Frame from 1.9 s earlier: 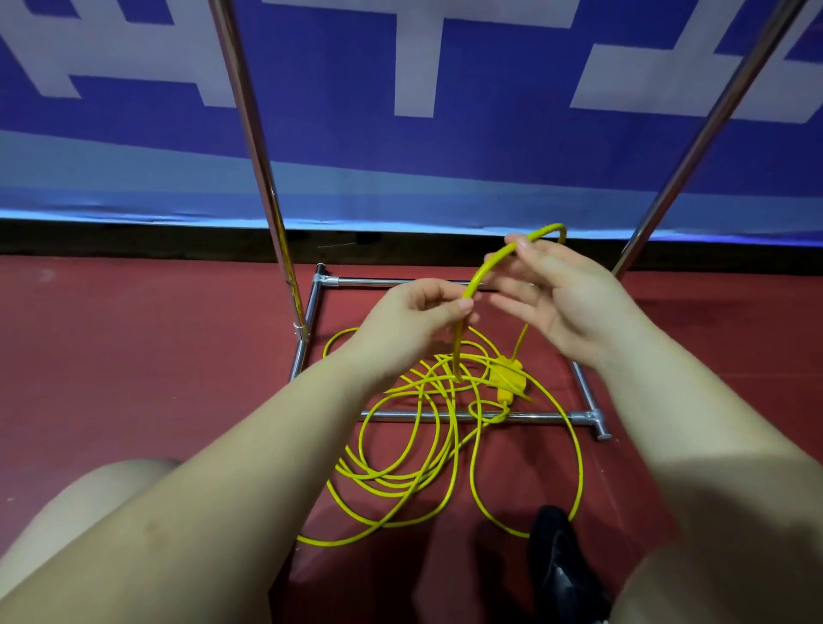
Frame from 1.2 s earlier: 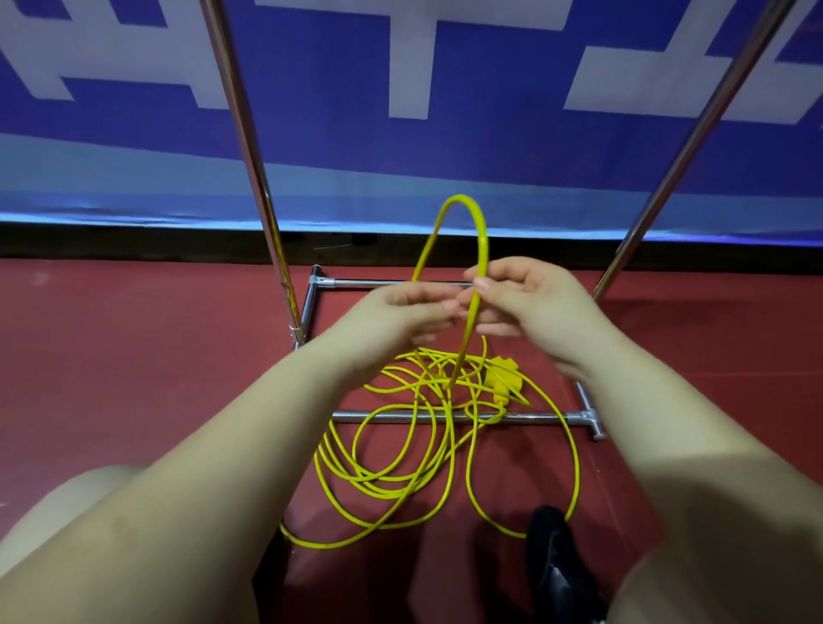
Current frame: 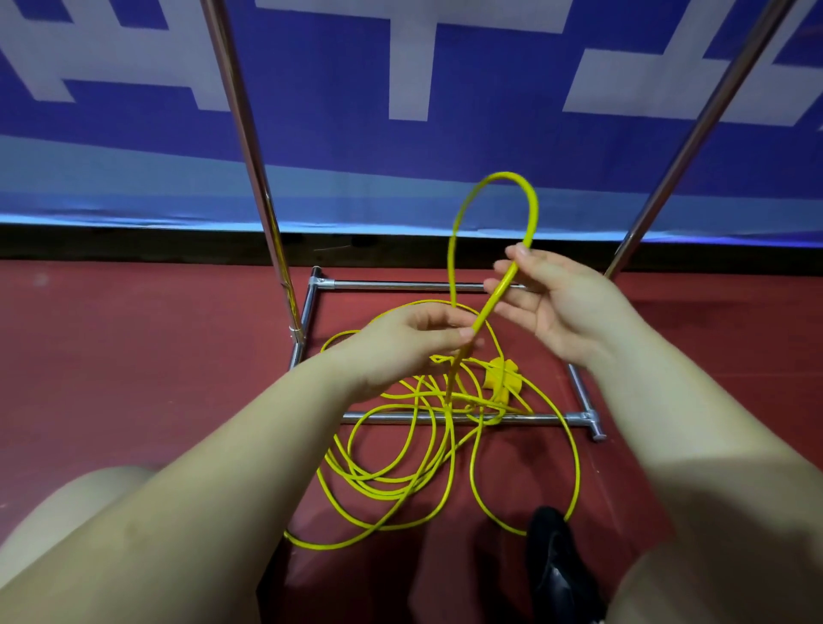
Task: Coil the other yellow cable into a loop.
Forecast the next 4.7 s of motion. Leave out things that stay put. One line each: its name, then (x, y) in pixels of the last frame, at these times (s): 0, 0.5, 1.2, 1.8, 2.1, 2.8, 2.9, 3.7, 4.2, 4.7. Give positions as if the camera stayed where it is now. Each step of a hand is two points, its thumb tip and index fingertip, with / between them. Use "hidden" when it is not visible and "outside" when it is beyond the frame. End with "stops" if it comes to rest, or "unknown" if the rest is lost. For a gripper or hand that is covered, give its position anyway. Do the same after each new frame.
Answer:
yellow extension cable with socket head: (447, 405) (450, 406) (450, 412) (451, 413) (448, 414) (440, 415) (439, 415) (431, 413) (443, 412) (442, 407)
left hand: (471, 331)/(484, 328) (427, 267)/(428, 262) (463, 314)/(471, 315) (424, 267)/(440, 267) (473, 323)/(483, 337) (434, 280)/(439, 277) (416, 264)/(419, 260) (462, 317)/(466, 324) (408, 259)/(423, 265) (477, 328)/(482, 323)
right hand: (509, 246)/(503, 248) (438, 343)/(436, 333) (507, 247)/(501, 243) (449, 311)/(446, 302) (521, 234)/(516, 231) (444, 316)/(439, 313) (428, 351)/(427, 344) (484, 269)/(473, 276) (436, 348)/(429, 348) (502, 254)/(493, 251)

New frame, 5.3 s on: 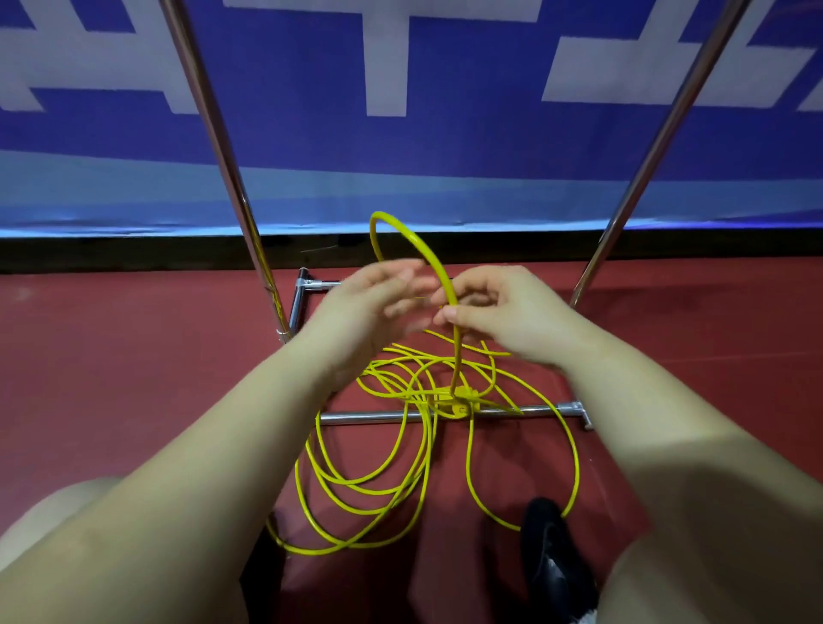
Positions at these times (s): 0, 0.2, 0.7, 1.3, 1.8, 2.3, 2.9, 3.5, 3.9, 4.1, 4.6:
left hand: (417, 272)/(427, 265) (458, 343)/(468, 326) (407, 277)/(414, 274) (444, 331)/(455, 331) (392, 263)/(397, 260) (372, 250)/(381, 245) (376, 250)/(388, 245) (400, 284)/(420, 316) (442, 282)/(458, 343) (451, 300)/(470, 337) (479, 357)/(454, 349)
right hand: (435, 313)/(430, 304) (460, 272)/(452, 264) (423, 356)/(419, 337) (492, 235)/(487, 242) (410, 337)/(415, 322) (460, 309)/(460, 300) (416, 313)/(415, 301) (443, 289)/(438, 267) (484, 255)/(475, 240) (507, 239)/(500, 226) (517, 230)/(506, 232)

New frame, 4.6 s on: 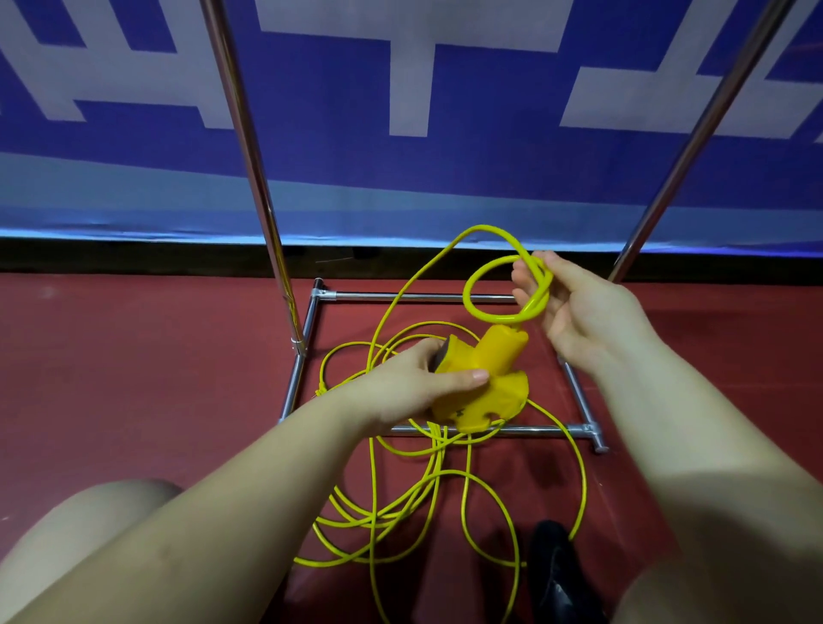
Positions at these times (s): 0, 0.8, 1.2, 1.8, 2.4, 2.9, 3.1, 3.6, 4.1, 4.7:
yellow extension cable with socket head: (453, 407) (449, 400) (438, 419) (439, 422) (438, 413) (444, 425) (440, 413) (436, 411) (428, 396) (428, 397)
left hand: (497, 376)/(471, 366) (478, 385)/(441, 334) (427, 295)/(383, 240) (436, 308)/(436, 316) (402, 276)/(410, 287) (438, 307)/(446, 318) (432, 307)/(444, 318) (412, 290)/(434, 308) (385, 260)/(408, 278) (372, 259)/(396, 274)
right hand: (538, 253)/(527, 255) (524, 275)/(514, 258) (495, 295)/(482, 287) (472, 306)/(462, 308) (530, 268)/(517, 275) (486, 289)/(486, 303) (556, 249)/(543, 261) (518, 279)/(494, 306) (501, 276)/(462, 345) (508, 284)/(438, 336)

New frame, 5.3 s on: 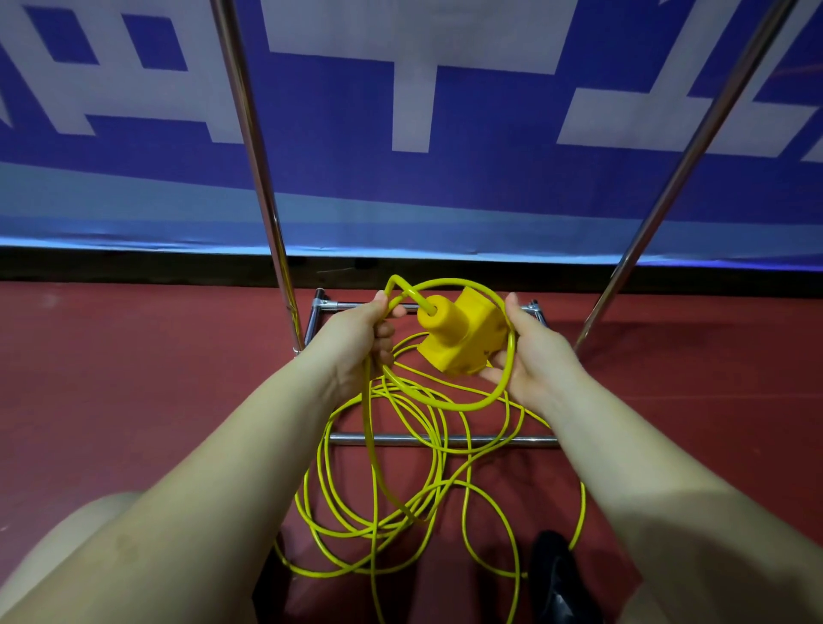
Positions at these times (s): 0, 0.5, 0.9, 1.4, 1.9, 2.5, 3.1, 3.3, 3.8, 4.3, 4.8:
yellow extension cable with socket head: (435, 404) (435, 398) (434, 390) (440, 404) (429, 433) (440, 439) (440, 442) (440, 439) (437, 439) (419, 433) (430, 425)
left hand: (384, 289)/(406, 311) (371, 306)/(391, 323) (353, 287)/(380, 303) (389, 295)/(400, 320) (418, 309)/(431, 328) (354, 288)/(376, 299) (402, 304)/(416, 308) (412, 346)/(401, 336) (459, 334)/(450, 380) (357, 254)/(359, 287) (373, 269)/(396, 286)
right hand: (500, 297)/(478, 306) (482, 299)/(458, 304) (485, 297)/(477, 299) (544, 266)/(547, 282) (467, 307)/(474, 305) (516, 366)/(512, 376) (422, 352)/(427, 366) (471, 315)/(465, 333) (520, 270)/(495, 290) (442, 398)/(442, 404) (464, 331)/(463, 337)

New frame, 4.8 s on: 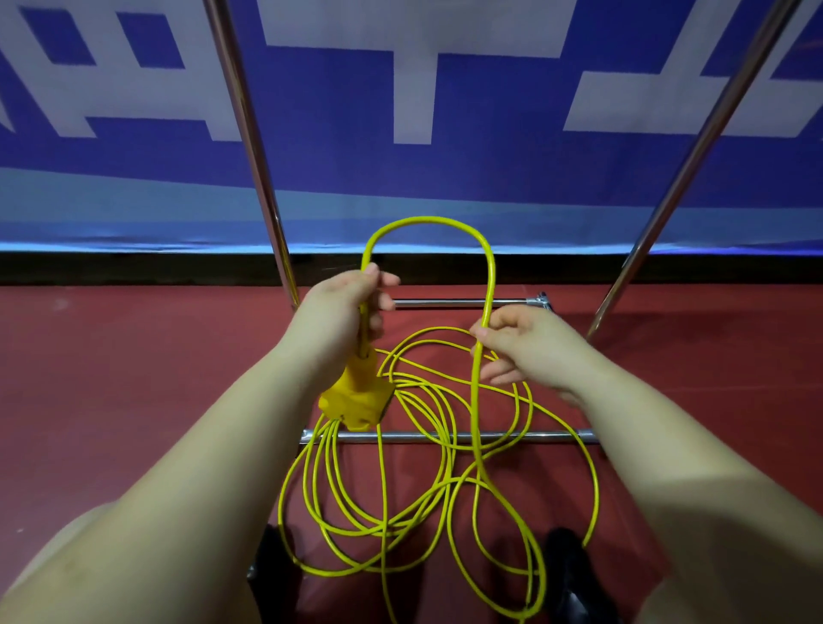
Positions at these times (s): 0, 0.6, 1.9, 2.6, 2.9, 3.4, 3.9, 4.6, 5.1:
yellow extension cable with socket head: (437, 425) (440, 446) (447, 429) (451, 436) (453, 435) (451, 440) (451, 450) (438, 438) (444, 434)
left hand: (374, 265)/(398, 282) (460, 351)/(469, 361) (457, 363)/(444, 382) (425, 317)/(415, 366) (406, 318)/(426, 321) (418, 324)/(441, 350) (473, 373)/(494, 398) (387, 297)/(407, 301) (381, 293)/(401, 295)
right hand: (470, 327)/(469, 333) (509, 282)/(499, 290) (466, 338)/(475, 336) (447, 359)/(444, 377) (444, 346)/(441, 344) (504, 319)/(498, 330) (502, 311)/(502, 320) (421, 397)/(430, 392) (425, 374)/(438, 375)

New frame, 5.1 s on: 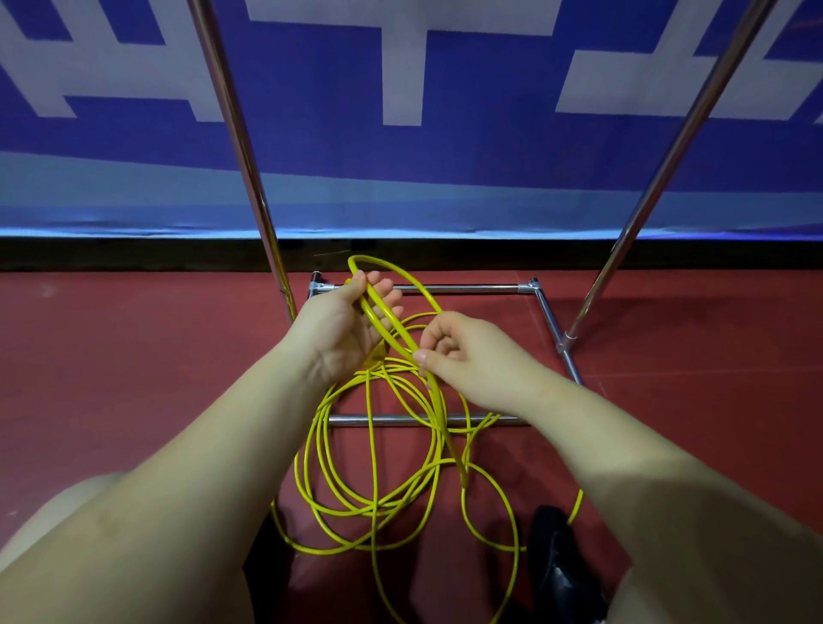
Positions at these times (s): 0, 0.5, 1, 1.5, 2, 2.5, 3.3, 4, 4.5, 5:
yellow extension cable with socket head: (427, 412) (420, 396) (413, 393) (421, 403) (397, 391) (378, 365) (414, 391) (412, 372) (411, 359) (411, 373)
left hand: (365, 273)/(385, 274) (309, 249)/(327, 250) (344, 261)/(359, 271) (437, 320)/(454, 330) (378, 286)/(398, 294) (327, 246)/(347, 251) (435, 309)/(450, 325) unknown
right hand: (408, 353)/(420, 353) (461, 406)/(480, 418) (500, 317)/(497, 324) (499, 269)/(494, 274) (390, 300)/(395, 314) (414, 345)/(408, 342) (473, 269)/(474, 277) unknown

